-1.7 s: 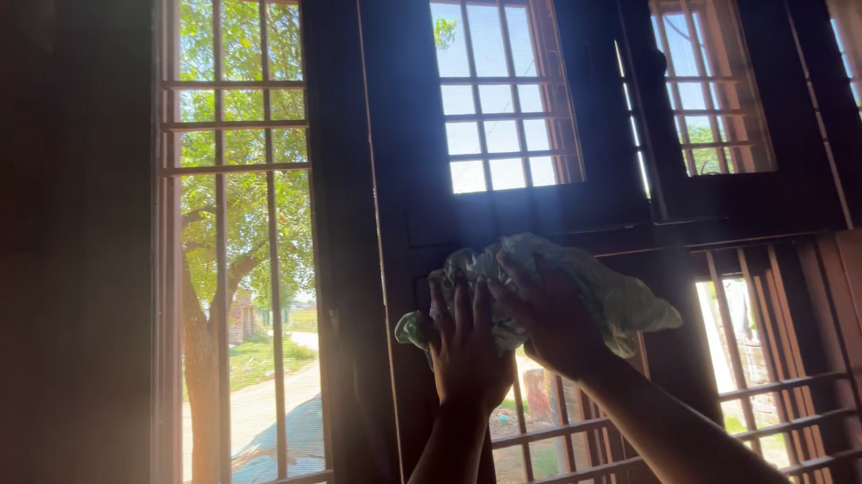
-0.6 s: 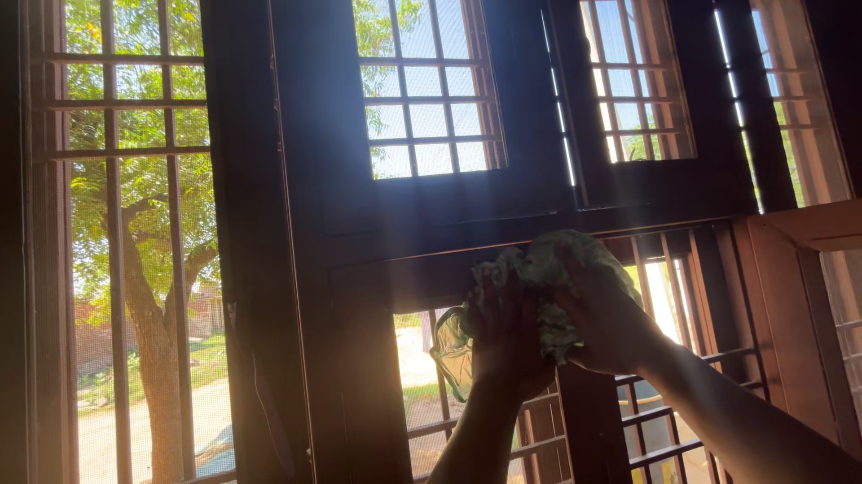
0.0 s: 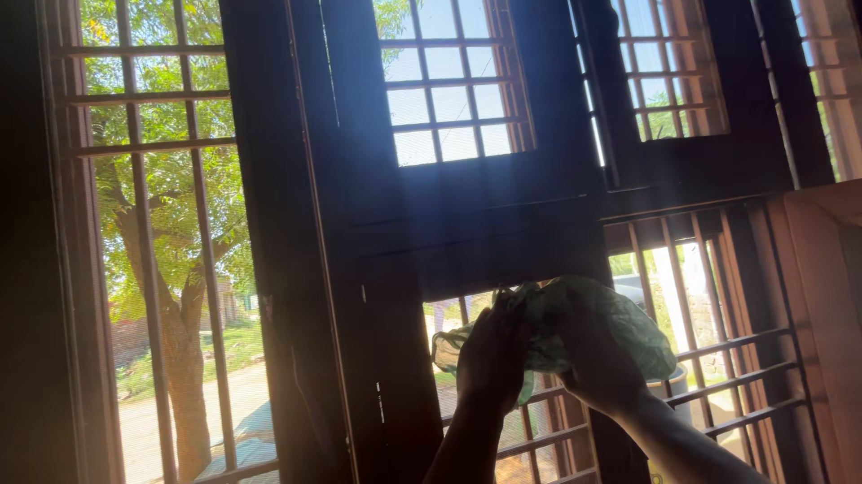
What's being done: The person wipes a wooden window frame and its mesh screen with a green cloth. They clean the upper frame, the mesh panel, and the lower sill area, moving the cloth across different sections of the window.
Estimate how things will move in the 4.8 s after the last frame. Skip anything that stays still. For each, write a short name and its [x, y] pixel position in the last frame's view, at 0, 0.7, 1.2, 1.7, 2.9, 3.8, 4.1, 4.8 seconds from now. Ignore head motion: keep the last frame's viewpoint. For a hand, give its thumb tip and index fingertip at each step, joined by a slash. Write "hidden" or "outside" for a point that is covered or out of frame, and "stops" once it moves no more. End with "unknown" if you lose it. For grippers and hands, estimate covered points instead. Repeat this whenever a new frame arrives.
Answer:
green cloth: [555, 329] [520, 329] [493, 340] [495, 346] [521, 344] [543, 426] [512, 380] [486, 382]
left hand: [521, 325]/[515, 304] [471, 323]/[476, 312] [441, 336]/[443, 330] [450, 363]/[443, 356] [508, 389]/[509, 320] [509, 447]/[519, 415] [483, 403]/[484, 360] [451, 434]/[472, 363]
right hand: [562, 356]/[559, 304] [486, 355]/[515, 289] [452, 374]/[458, 311] [486, 376]/[455, 339] [536, 373]/[514, 324] [560, 444]/[526, 403] [529, 401]/[505, 355] [512, 428]/[469, 371]

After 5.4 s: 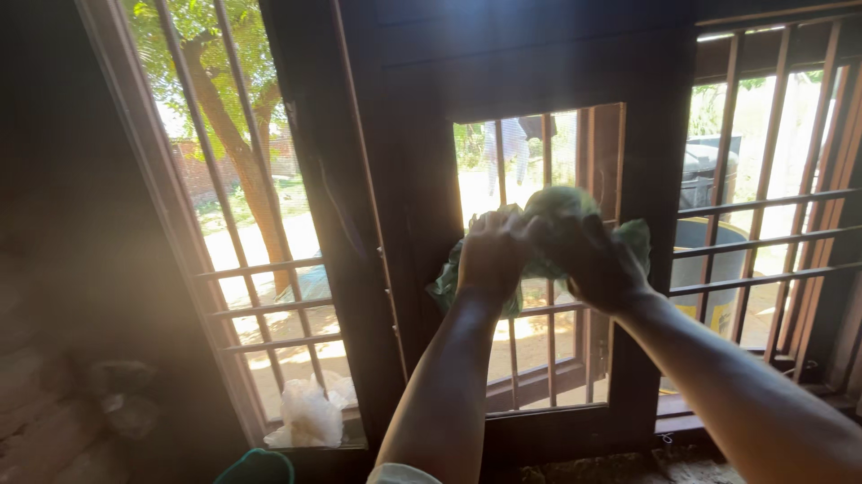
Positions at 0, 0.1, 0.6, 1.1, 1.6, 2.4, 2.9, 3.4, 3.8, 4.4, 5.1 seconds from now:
green cloth: [545, 242] [543, 217] [498, 180] [509, 241] [500, 145] [499, 139] [519, 183] [525, 233] [526, 269] [531, 329] [538, 399]
left hand: [520, 234]/[528, 220] [512, 217]/[524, 191] [460, 198]/[471, 157] [471, 258]/[474, 232] [469, 173]/[459, 111] [480, 183]/[456, 120] [488, 239]/[486, 170] [479, 290]/[491, 221] [480, 324]/[488, 264] [491, 389]/[502, 326] [497, 457]/[510, 396]
right hand: [564, 243]/[522, 230] [562, 230]/[523, 205] [527, 208]/[477, 163] [521, 258]/[496, 235] [517, 151]/[478, 113] [503, 165]/[473, 118] [514, 217]/[493, 170] [541, 262]/[495, 226] [549, 290]/[500, 262] [561, 366]/[512, 332] [566, 425]/[515, 400]

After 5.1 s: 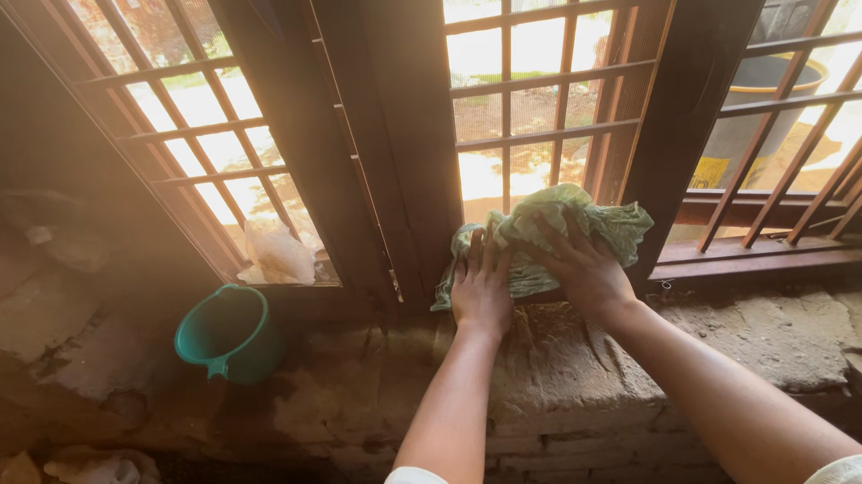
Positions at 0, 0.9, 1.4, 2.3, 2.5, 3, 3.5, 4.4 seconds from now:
green cloth: [539, 238] [533, 269] [518, 302] [498, 179] [498, 122] outside outside outside
left hand: [491, 290]/[510, 235] [491, 322]/[505, 275] [470, 309]/[474, 283] [449, 180]/[455, 131] [439, 109]/[449, 56] outside outside outside
right hand: [564, 263]/[515, 239] [552, 277]/[523, 272] [540, 297]/[506, 281] [514, 142]/[492, 109] [547, 87]/[503, 38] outside outside outside

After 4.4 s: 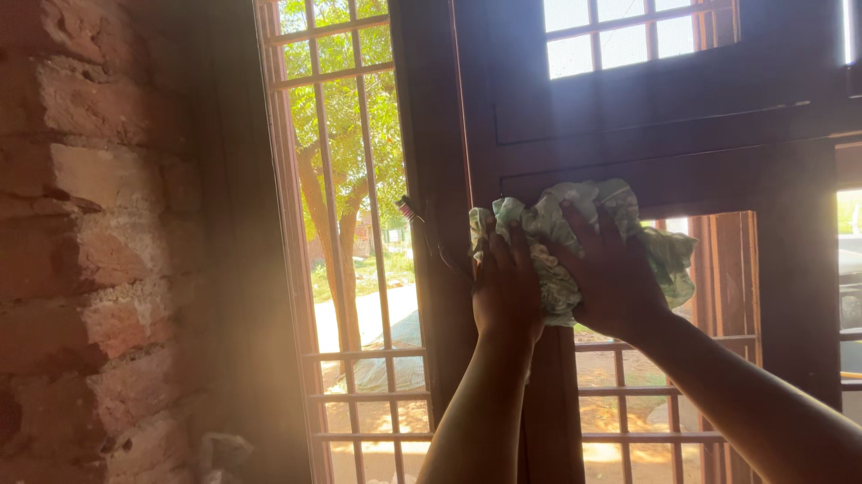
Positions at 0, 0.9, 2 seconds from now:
green cloth: [566, 249] [551, 318] [541, 397]
left hand: [528, 295]/[507, 222] [506, 357]/[496, 295] [489, 448]/[486, 377]
right hand: [566, 311]/[537, 232] [587, 341]/[519, 308] [579, 433]/[513, 400]

